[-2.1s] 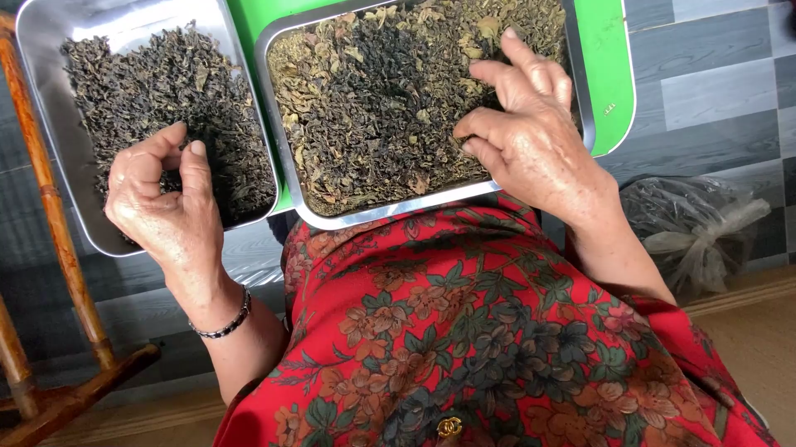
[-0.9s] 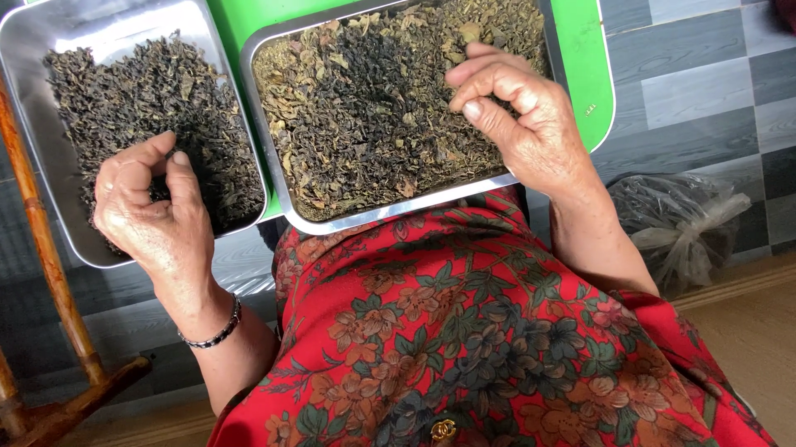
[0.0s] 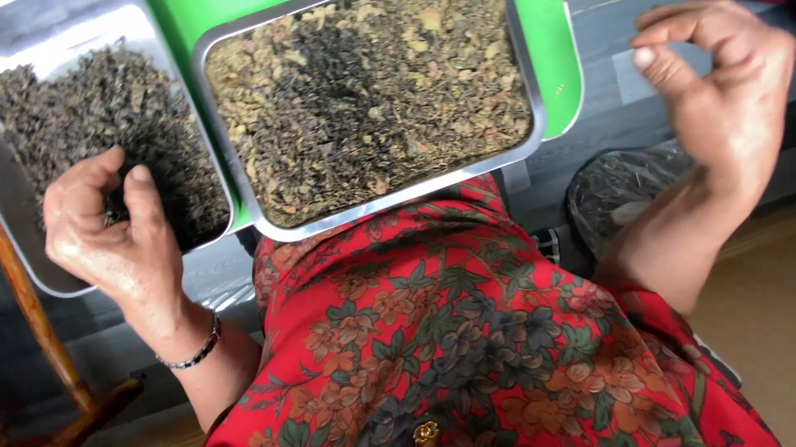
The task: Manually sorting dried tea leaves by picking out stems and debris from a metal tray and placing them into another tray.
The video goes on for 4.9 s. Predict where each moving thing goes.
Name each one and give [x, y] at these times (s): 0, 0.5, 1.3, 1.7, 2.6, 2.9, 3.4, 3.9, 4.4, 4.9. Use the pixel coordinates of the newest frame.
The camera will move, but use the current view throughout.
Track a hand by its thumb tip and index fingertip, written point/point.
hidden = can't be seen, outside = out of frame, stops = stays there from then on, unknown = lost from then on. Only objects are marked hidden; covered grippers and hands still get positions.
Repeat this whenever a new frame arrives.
left hand: [130, 166]/[121, 159] [139, 164]/[129, 163] [150, 163]/[142, 161] [154, 162]/[143, 159] [91, 182]/[77, 169] [65, 197]/[1, 178] [83, 185]/[56, 167] [379, 102]/[381, 108] [381, 110]/[379, 97] [371, 93]/[371, 90]
right hand: [627, 42]/[643, 38] [586, 151]/[580, 147] [573, 190]/[574, 182] [567, 194]/[575, 187] [701, 26]/[713, 25] outside [313, 47]/[308, 56] [434, 105]/[432, 98] [437, 110]/[435, 100] [444, 112]/[437, 101]

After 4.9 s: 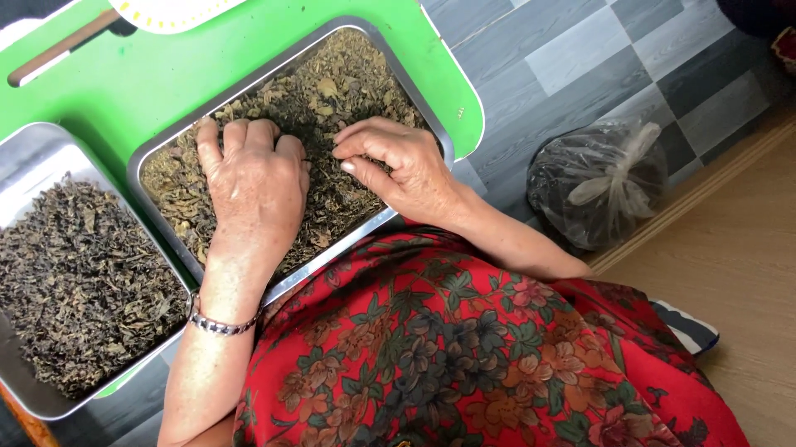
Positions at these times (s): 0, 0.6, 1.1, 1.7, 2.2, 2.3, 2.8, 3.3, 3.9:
left hand: [291, 156]/[290, 153] [316, 180]/[316, 180] [317, 184]/[304, 174] [81, 279]/[78, 288] [92, 286]/[90, 285] [94, 286]/[90, 287] [96, 282]/[73, 277] [244, 215]/[221, 195] [236, 185]/[218, 180]
right hand: [345, 160]/[334, 153] [333, 172]/[316, 164] [333, 180]/[312, 175] [332, 164]/[330, 161] [326, 166]/[331, 158] [324, 156]/[327, 150] [331, 138]/[321, 132] [317, 157]/[302, 123] [288, 147]/[300, 138]

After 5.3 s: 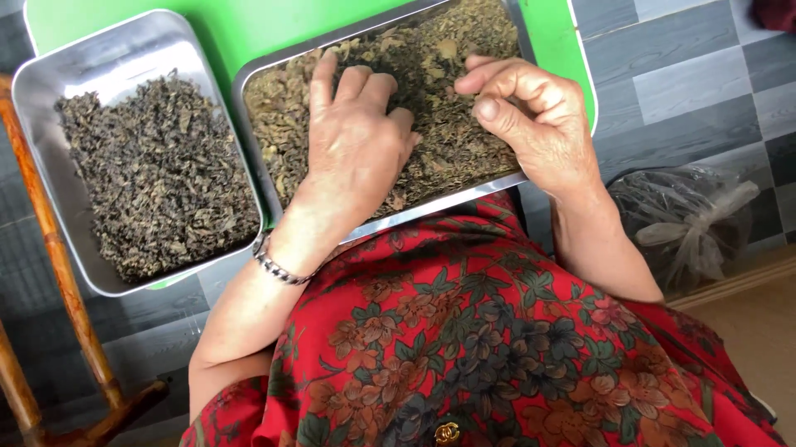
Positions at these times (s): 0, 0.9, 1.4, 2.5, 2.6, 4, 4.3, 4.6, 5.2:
left hand: [417, 143]/[396, 125] [405, 137]/[393, 125] [407, 106]/[407, 118] [417, 125]/[431, 109] [417, 126]/[430, 109] [190, 155]/[134, 137] [375, 119]/[367, 115] [382, 124]/[383, 123] [411, 118]/[412, 108]
right hand: [479, 104]/[477, 103] [482, 112]/[486, 115] [483, 112]/[480, 107] [479, 111]/[472, 107] [480, 109]/[471, 107] [458, 116]/[462, 102] [458, 123]/[460, 111] stops

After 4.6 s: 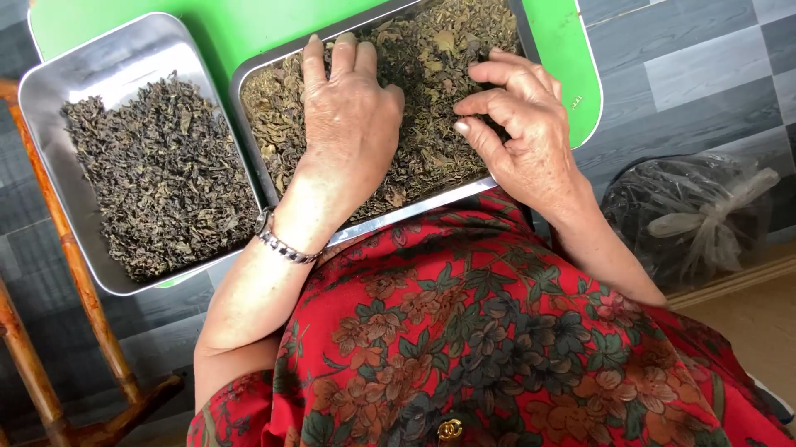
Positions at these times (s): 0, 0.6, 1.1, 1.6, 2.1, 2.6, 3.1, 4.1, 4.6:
left hand: [380, 121]/[382, 119] [406, 114]/[407, 105] [392, 112]/[398, 88] [441, 173]/[429, 164] [283, 137]/[270, 146] [161, 176]/[147, 179] [175, 180]/[156, 173] [421, 122]/[417, 112] [168, 140]/[168, 151]
right hand: [457, 122]/[459, 109] [456, 121]/[457, 110] [456, 119]/[458, 108] [457, 119]/[458, 108] [424, 124]/[423, 120] [417, 119]/[408, 115] [412, 120]/[413, 113] [430, 120]/[417, 124] [414, 125]/[411, 124]

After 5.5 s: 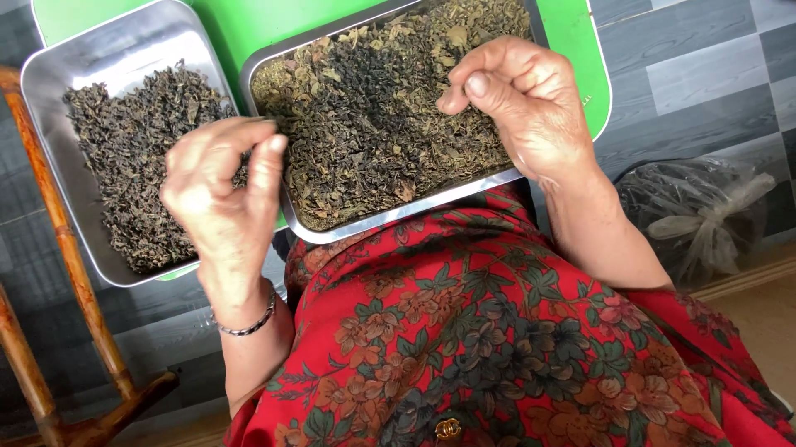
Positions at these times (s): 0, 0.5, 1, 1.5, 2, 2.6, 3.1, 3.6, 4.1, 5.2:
left hand: [279, 130]/[272, 132] [428, 138]/[417, 98] [449, 133]/[450, 113] [211, 141]/[201, 138] [192, 166]/[184, 166] [202, 166]/[191, 163] [206, 170]/[197, 163] [208, 170]/[198, 162] [207, 171]/[200, 163] [250, 149]/[245, 144]
right hand: [466, 80]/[456, 74] [459, 103]/[463, 72] [459, 124]/[437, 121] [477, 127]/[474, 121] [461, 129]/[442, 138] [451, 126]/[448, 135] [451, 157]/[439, 139] [487, 108]/[491, 105] [492, 117]/[492, 100] [479, 126]/[484, 123]

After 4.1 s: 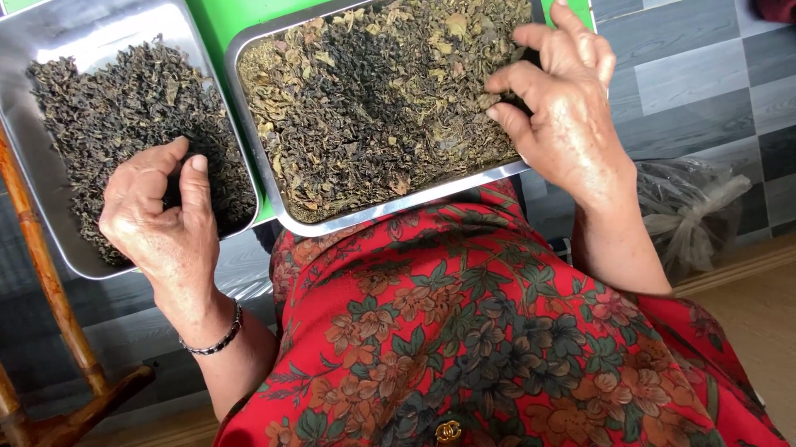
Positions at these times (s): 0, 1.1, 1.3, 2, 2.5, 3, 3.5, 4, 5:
left hand: [192, 153]/[184, 144] [242, 130]/[236, 124] [378, 136]/[376, 122] [450, 123]/[458, 126] [459, 119]/[456, 123] [458, 125]/[461, 128] [465, 121]/[467, 134] [480, 130]/[478, 131] [124, 177]/[134, 192]
right hand: [494, 107]/[495, 89] [481, 115]/[486, 112] [489, 118]/[481, 117] [498, 114]/[495, 100] [500, 112]/[498, 97] [471, 131]/[473, 117] [476, 125]/[477, 124] [479, 113]/[478, 109] [485, 122]/[495, 138]

